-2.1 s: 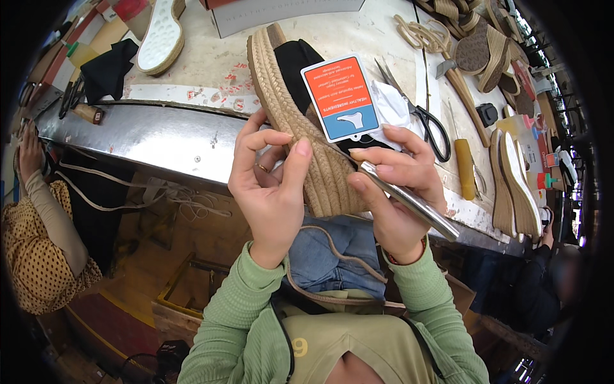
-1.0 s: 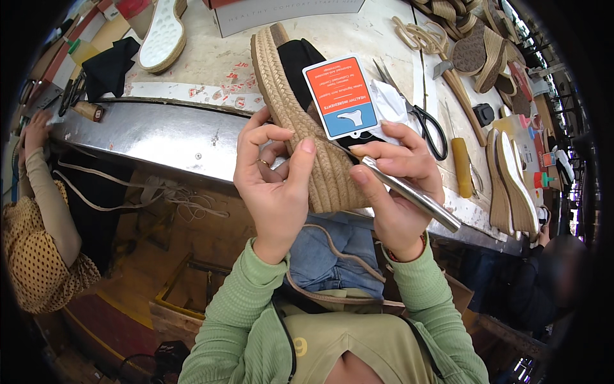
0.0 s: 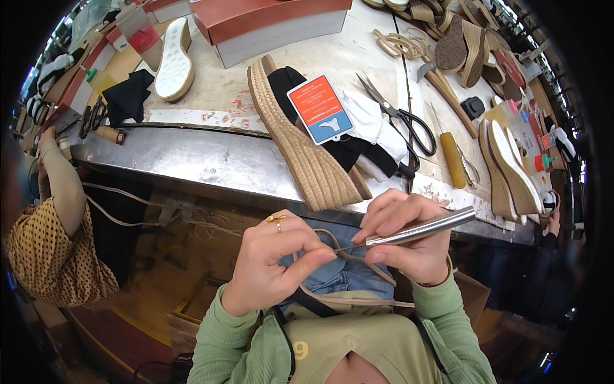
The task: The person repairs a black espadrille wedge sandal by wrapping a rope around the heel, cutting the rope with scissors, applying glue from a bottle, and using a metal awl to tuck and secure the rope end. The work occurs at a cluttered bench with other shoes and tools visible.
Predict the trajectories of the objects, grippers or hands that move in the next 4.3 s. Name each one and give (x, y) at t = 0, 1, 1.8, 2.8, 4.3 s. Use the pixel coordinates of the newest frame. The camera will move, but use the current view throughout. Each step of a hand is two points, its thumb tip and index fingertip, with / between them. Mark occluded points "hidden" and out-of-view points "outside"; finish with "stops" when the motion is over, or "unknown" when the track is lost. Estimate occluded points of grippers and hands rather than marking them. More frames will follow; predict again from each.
black espadrille wedge sandal with tag: (307, 136) (305, 129) (305, 130) (307, 245) (328, 144)
awl with silver metal handle: (413, 228) (373, 207) (423, 155) (433, 236) (444, 139)
left hand: (329, 256)/(323, 253) (309, 157)/(258, 110) (313, 157)/(263, 113) (319, 219)/(358, 102) (325, 231)/(344, 184)
right hand: (363, 260)/(383, 237) (328, 181)/(340, 172) (362, 151)/(386, 114) (400, 265)/(372, 198) (389, 133)/(387, 121)

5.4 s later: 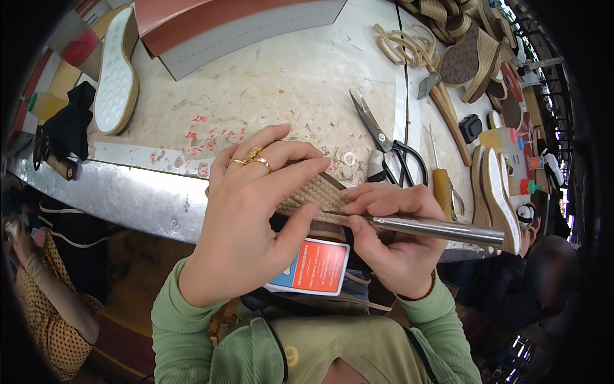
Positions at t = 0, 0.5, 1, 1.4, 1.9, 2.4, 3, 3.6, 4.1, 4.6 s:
awl with silver metal handle: (430, 228) (435, 221) (437, 219) (430, 225) (433, 229) (432, 224) (431, 228) (428, 208) stops
left hand: (300, 210)/(319, 164) (306, 200)/(318, 161) (308, 202)/(320, 163) (302, 197)/(317, 152) (308, 201)/(317, 153) (306, 200)/(316, 149) (307, 205)/(316, 149) (308, 203)/(318, 142) stops
right hand: (350, 221)/(370, 208) (359, 218)/(380, 205) (359, 219)/(378, 205) (354, 219)/(372, 208) (358, 222)/(380, 211) (359, 219)/(380, 208) (358, 218)/(378, 210) (362, 215)/(381, 203) (367, 211)/(387, 203) (361, 214)/(380, 207)

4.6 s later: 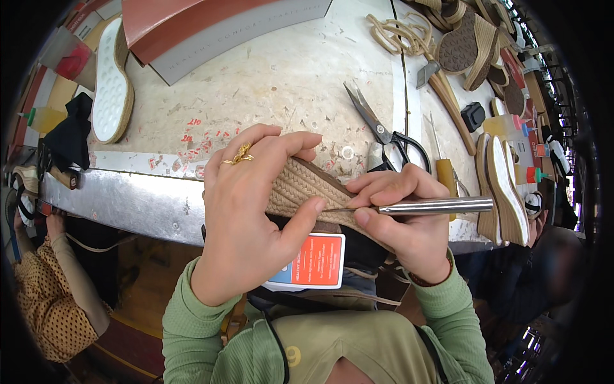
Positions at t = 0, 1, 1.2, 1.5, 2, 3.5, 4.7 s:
awl with silver metal handle: (427, 206) (428, 226) (424, 220) (424, 220) (433, 206) (422, 221) (421, 228)
left hand: (305, 202)/(308, 143) (306, 201)/(310, 146) (300, 196)/(315, 144) (294, 198)/(313, 145) (295, 204)/(301, 136) (289, 205)/(300, 159) (304, 202)/(303, 163)
right hand: (358, 213)/(378, 205) (356, 221)/(382, 213) (353, 222)/(378, 211) (351, 220)/(378, 212) (368, 209)/(391, 202) (348, 219)/(373, 211) (353, 218)/(376, 216)

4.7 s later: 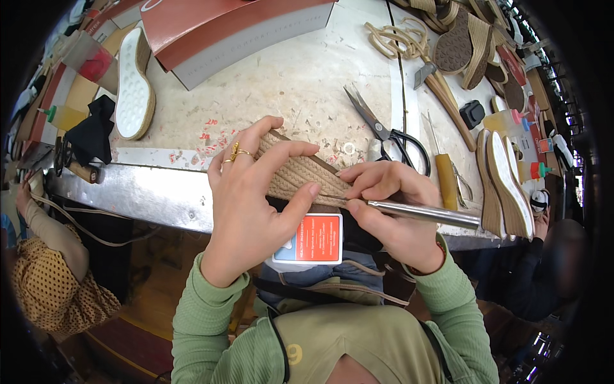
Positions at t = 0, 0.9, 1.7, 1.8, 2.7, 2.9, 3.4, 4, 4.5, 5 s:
black espadrille wedge sandal with tag: (302, 186) (307, 188) (315, 197) (315, 197) (317, 196) (321, 198) (328, 200) (320, 201) (316, 198) (313, 199)
awl with silver metal handle: (416, 211) (426, 212) (438, 215) (437, 214) (436, 211) (461, 183) (459, 133) (452, 136) stops
small metal nippers: (462, 184) (462, 184) (462, 184) (462, 184) (462, 184) (462, 184) (462, 184) (473, 186) (393, 254) (393, 249)
left hand: (309, 191)/(307, 156) (318, 194)/(305, 156) (335, 222)/(339, 196) (335, 222)/(338, 198) (334, 222)/(334, 203) (332, 220)/(335, 202) (330, 220)/(335, 203) (337, 238)/(332, 189) (336, 239)/(337, 208) (335, 242)/(339, 212)
right hand: (353, 204)/(374, 201) (363, 206)/(384, 201) (382, 205)/(400, 199) (381, 206)/(400, 200) (384, 207)/(403, 200) (421, 180)/(433, 165) (463, 166)/(470, 160) (485, 188)/(478, 198) (397, 235)/(397, 268) (391, 229)/(396, 266)

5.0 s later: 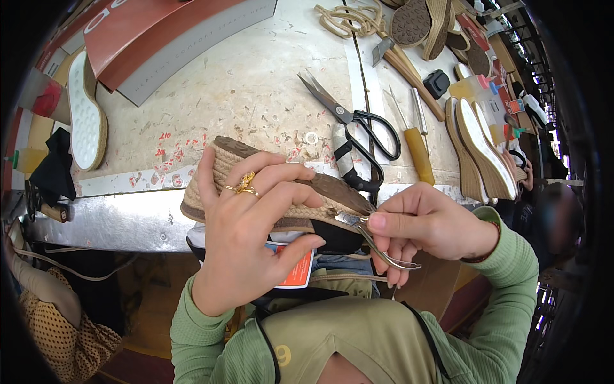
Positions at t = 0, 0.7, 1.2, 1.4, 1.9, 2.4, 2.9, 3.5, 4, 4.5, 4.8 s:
small metal nippers: (374, 237) (362, 230) (367, 238) (369, 235) (357, 224) (363, 237) (360, 226) (361, 228) (359, 227) (362, 235) (367, 237)
left hand: (312, 239)/(310, 209) (311, 239)/(315, 214) (314, 241)/(308, 216) (315, 240)/(310, 215) (314, 238)/(307, 210) (312, 235)/(303, 198) (312, 233)/(309, 196) (312, 237)/(302, 199) (311, 234)/(307, 195) (313, 237)/(306, 210) (313, 238)/(308, 212)
right hand: (369, 218)/(380, 254) (370, 248)/(386, 243) (365, 223)/(375, 254) (363, 216)/(375, 249) (366, 236)/(388, 237) (366, 231)/(371, 255) (360, 232)/(380, 245) (368, 246)/(379, 247) (362, 224)/(383, 251) (365, 247)/(383, 246) (367, 224)/(374, 252)

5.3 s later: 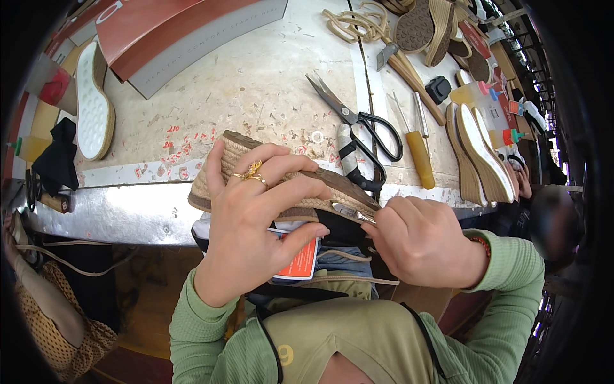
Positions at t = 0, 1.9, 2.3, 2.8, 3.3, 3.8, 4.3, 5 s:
awl with silver metal handle: (420, 113) (423, 214) (421, 210) (418, 232) (418, 240) (409, 248) (415, 242) (421, 235)
small metal nippers: (362, 217) (444, 173) stops
left hand: (314, 229)/(319, 202) (318, 238)/(305, 206) (320, 235)/(307, 206) (318, 234)/(307, 207) (317, 234)/(309, 206) (316, 233)/(308, 206) (317, 234)/(311, 205) (317, 235)/(313, 202)
right hand: (372, 228)/(391, 232) (355, 211)/(379, 197) (355, 207)/(380, 195) (348, 216)/(374, 210) (354, 221)/(381, 216) (346, 221)/(372, 222) (354, 220)/(380, 217) (359, 218)/(383, 217)

